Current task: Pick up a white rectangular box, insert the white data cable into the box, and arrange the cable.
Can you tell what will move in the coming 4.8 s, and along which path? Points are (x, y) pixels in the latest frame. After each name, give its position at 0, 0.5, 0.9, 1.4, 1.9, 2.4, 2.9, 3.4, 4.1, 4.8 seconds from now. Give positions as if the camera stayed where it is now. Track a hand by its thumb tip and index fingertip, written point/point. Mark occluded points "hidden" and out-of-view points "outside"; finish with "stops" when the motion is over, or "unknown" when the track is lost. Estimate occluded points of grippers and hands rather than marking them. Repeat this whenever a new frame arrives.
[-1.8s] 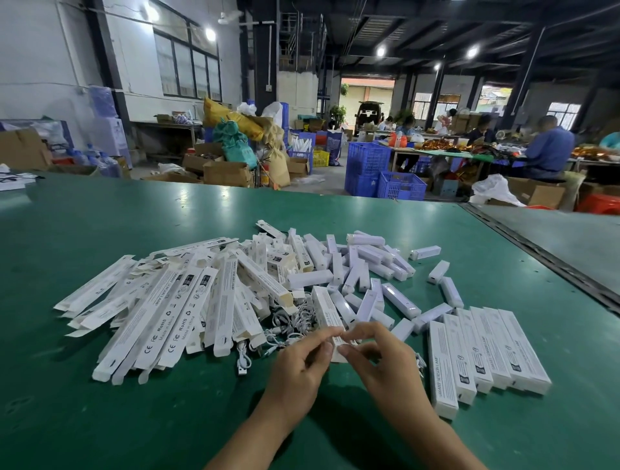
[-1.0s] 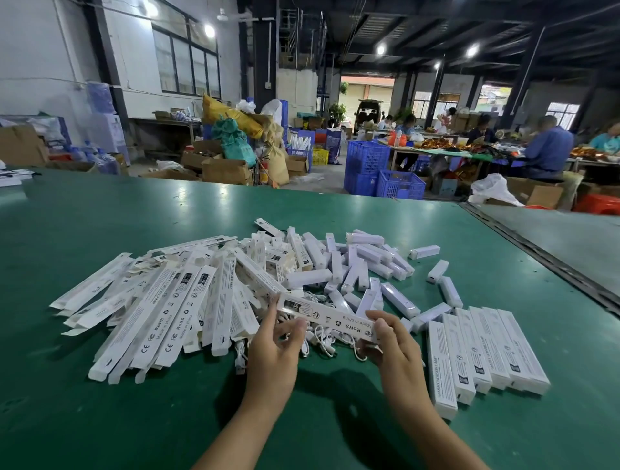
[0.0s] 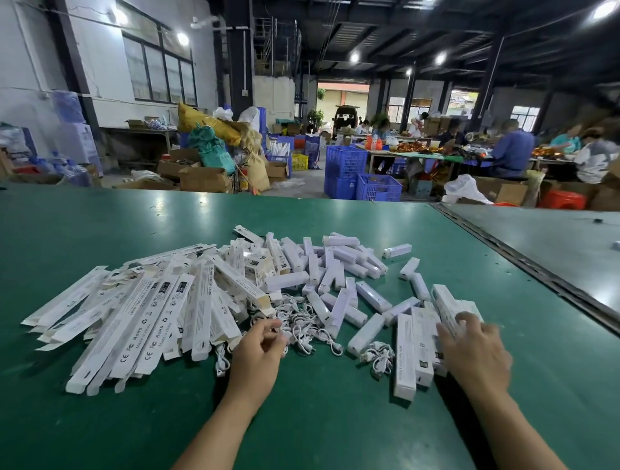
white rectangular box: (449, 311) (443, 309) (447, 315) (438, 323) (401, 322) (438, 298) (491, 327) (495, 335) stops
white rectangular box: (202, 310) (202, 310) (202, 310) (202, 310) (202, 310) (202, 310) (202, 310) (202, 310) (202, 305) (225, 284)
white rectangular box: (405, 356) (405, 356) (405, 356) (405, 356) (398, 347) (408, 341) (411, 341) (407, 336) stops
white rectangular box: (422, 347) (419, 349) (423, 360) (422, 360) (422, 354) (423, 347) stops
white rectangular box: (434, 337) (434, 337) (434, 337) (444, 382) (442, 379) (441, 375) (442, 347) stops
left hand: (285, 334)/(285, 325) (282, 335)/(286, 330) (284, 336)/(289, 333) (286, 335)/(289, 335) (287, 335)/(290, 335) (284, 340)/(292, 341) (285, 339)/(293, 340) (286, 340)/(294, 341) (258, 328)/(229, 306) (230, 321)/(224, 315)
right hand: (441, 327)/(459, 320) (412, 332)/(434, 335) (428, 342)/(439, 356) (429, 348)/(432, 360) (383, 360)/(396, 353) (429, 327)/(430, 325) (474, 346)/(478, 348) (404, 336)/(404, 328) (360, 382)/(359, 375) (290, 380)/(292, 342)

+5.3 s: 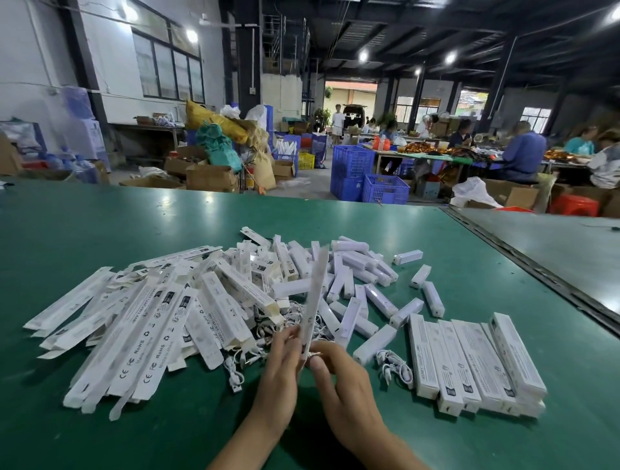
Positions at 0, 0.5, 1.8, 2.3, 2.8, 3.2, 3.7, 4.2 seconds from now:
white rectangular box: (314, 302) (279, 331) (312, 326) (299, 327) (308, 305) (301, 305) (304, 321) (303, 321)
left hand: (300, 340)/(310, 330) (285, 330)/(291, 312) (326, 361)/(303, 314) (327, 360)/(302, 310) (316, 354)/(319, 324) (313, 349)/(318, 322) (316, 348)/(321, 324) (308, 346)/(319, 326)
right hand: (310, 356)/(300, 348) (304, 378)/(299, 354) (338, 339)/(329, 337) (341, 355)/(325, 349) (319, 359)/(326, 354) (324, 369)/(315, 355) (322, 362)/(324, 339) (329, 358)/(330, 350)

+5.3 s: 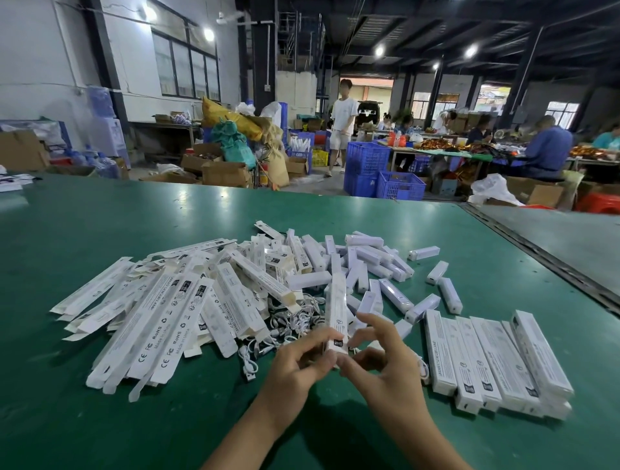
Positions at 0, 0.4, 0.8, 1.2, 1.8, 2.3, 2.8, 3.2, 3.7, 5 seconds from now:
white rectangular box: (337, 312) (325, 330) (312, 333) (288, 331) (282, 324) (271, 324) (263, 324) (267, 321) (280, 326) (273, 325)
small white light bar: (401, 330) (401, 330) (401, 330) (395, 329) (369, 351) (376, 322) (358, 331) (357, 338) (360, 328) hidden
left hand: (338, 354)/(346, 341) (269, 306)/(300, 309) (320, 335)/(330, 343) (279, 314)/(286, 340) (290, 319)/(286, 336) (277, 315)/(274, 323) (271, 314)/(278, 320) (278, 315)/(278, 330) (300, 323)/(301, 317) (282, 316)/(266, 315)
right hand: (333, 358)/(351, 318) (352, 354)/(351, 329) (363, 333)/(347, 344) (355, 353)/(362, 331) (367, 354)/(356, 332) (391, 328)/(407, 305) (373, 353)/(373, 331) (369, 350)/(369, 336) (352, 338)/(373, 308) (340, 362)/(348, 345)

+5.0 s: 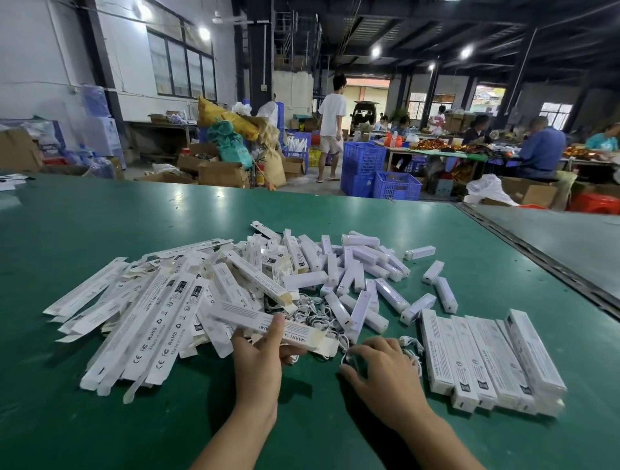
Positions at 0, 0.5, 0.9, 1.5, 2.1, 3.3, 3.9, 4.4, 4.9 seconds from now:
white rectangular box: (269, 326) (268, 325) (270, 326) (274, 328) (270, 327) (289, 325) (288, 324) (302, 325) (327, 310)
coiled white data cable: (348, 355) (351, 356) (354, 360) (356, 363) (335, 345) hidden hidden hidden hidden
left hand: (278, 317)/(262, 315) (279, 317)/(259, 315) (278, 317)/(258, 314) (284, 318)/(264, 316) (281, 319)/(262, 318) (309, 329)/(304, 327) (310, 329)/(308, 329) (325, 335)/(324, 334) (359, 360)/(345, 314)
right hand: (336, 362)/(344, 345) (365, 357)/(352, 350) (360, 355)/(351, 354) (339, 364)/(352, 346) (329, 356)/(331, 332) (330, 364)/(341, 340) (333, 371)/(339, 340) (337, 366)/(335, 354) (344, 347)/(358, 352)

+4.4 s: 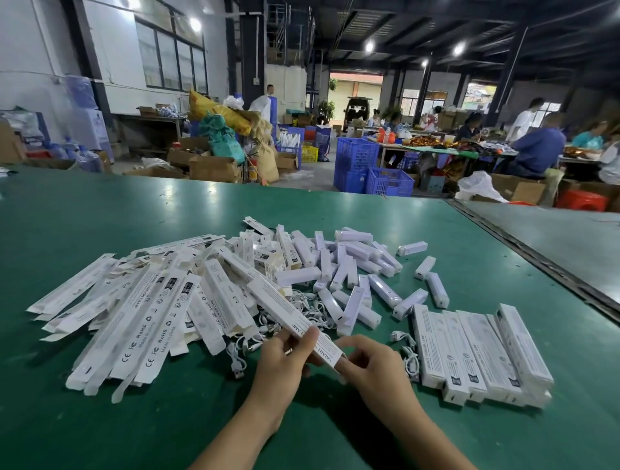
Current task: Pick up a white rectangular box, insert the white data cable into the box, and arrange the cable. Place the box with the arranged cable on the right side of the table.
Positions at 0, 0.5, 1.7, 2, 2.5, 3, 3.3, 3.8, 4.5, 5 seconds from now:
white rectangular box: (294, 322) (319, 305) (317, 317) (313, 319) (323, 326) (318, 314) (354, 281) (444, 302) (487, 345) (487, 345)
white rectangular box: (230, 296) (230, 296) (230, 296) (230, 296) (230, 296) (230, 296) (230, 296) (221, 304) (293, 288) (342, 322)
left hand: (318, 331)/(317, 330) (352, 355)/(338, 310) (321, 336)/(333, 320) (321, 338)/(332, 321) (329, 345)/(344, 337) (318, 354)/(339, 326) (269, 331)/(264, 304) (269, 334)/(256, 316) (310, 334)/(300, 297) (333, 350)/(343, 377)
right hand: (330, 362)/(329, 350) (337, 342)/(352, 348) (332, 350)/(332, 341) (332, 353)/(328, 344) (329, 360)/(340, 343) (324, 352)/(333, 335) (378, 321)/(359, 319) (446, 315)/(432, 315) (386, 314)/(359, 316) (351, 331)/(351, 313)

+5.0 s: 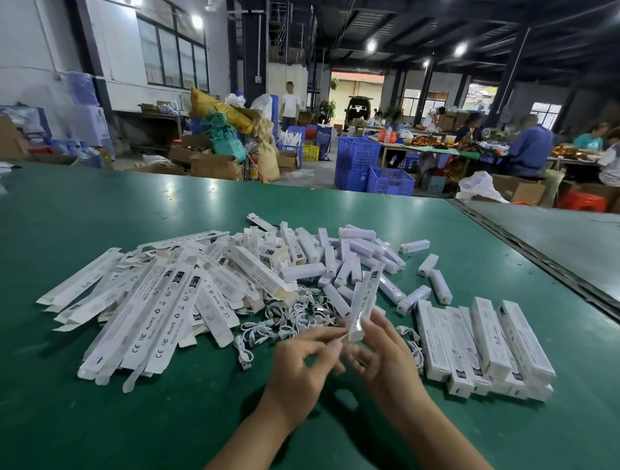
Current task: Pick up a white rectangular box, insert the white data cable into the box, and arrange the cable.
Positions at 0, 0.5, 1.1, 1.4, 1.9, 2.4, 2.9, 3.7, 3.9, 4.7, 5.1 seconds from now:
white rectangular box: (363, 302) (303, 326) (324, 309) (330, 300) (318, 306) (321, 307) (322, 306) (329, 311) (331, 312) (347, 330) (338, 323)
left hand: (341, 341)/(350, 368) (294, 308)/(299, 297) (303, 312)/(301, 293) (356, 353)/(336, 298) (345, 344)/(327, 302) (337, 337)/(333, 312) (325, 340)/(329, 316) (320, 339)/(332, 313) (329, 340)/(337, 316) (304, 324)/(316, 319) (311, 327)/(313, 308)
right hand: (357, 323)/(356, 307) (315, 366)/(308, 330) (335, 339)/(337, 319) (337, 336)/(347, 328) (359, 348)/(333, 327) (339, 347)/(346, 349) (334, 356)/(331, 341) (343, 339)/(337, 331) (343, 342)/(339, 335) (352, 346)/(355, 305) (340, 346)/(345, 325)

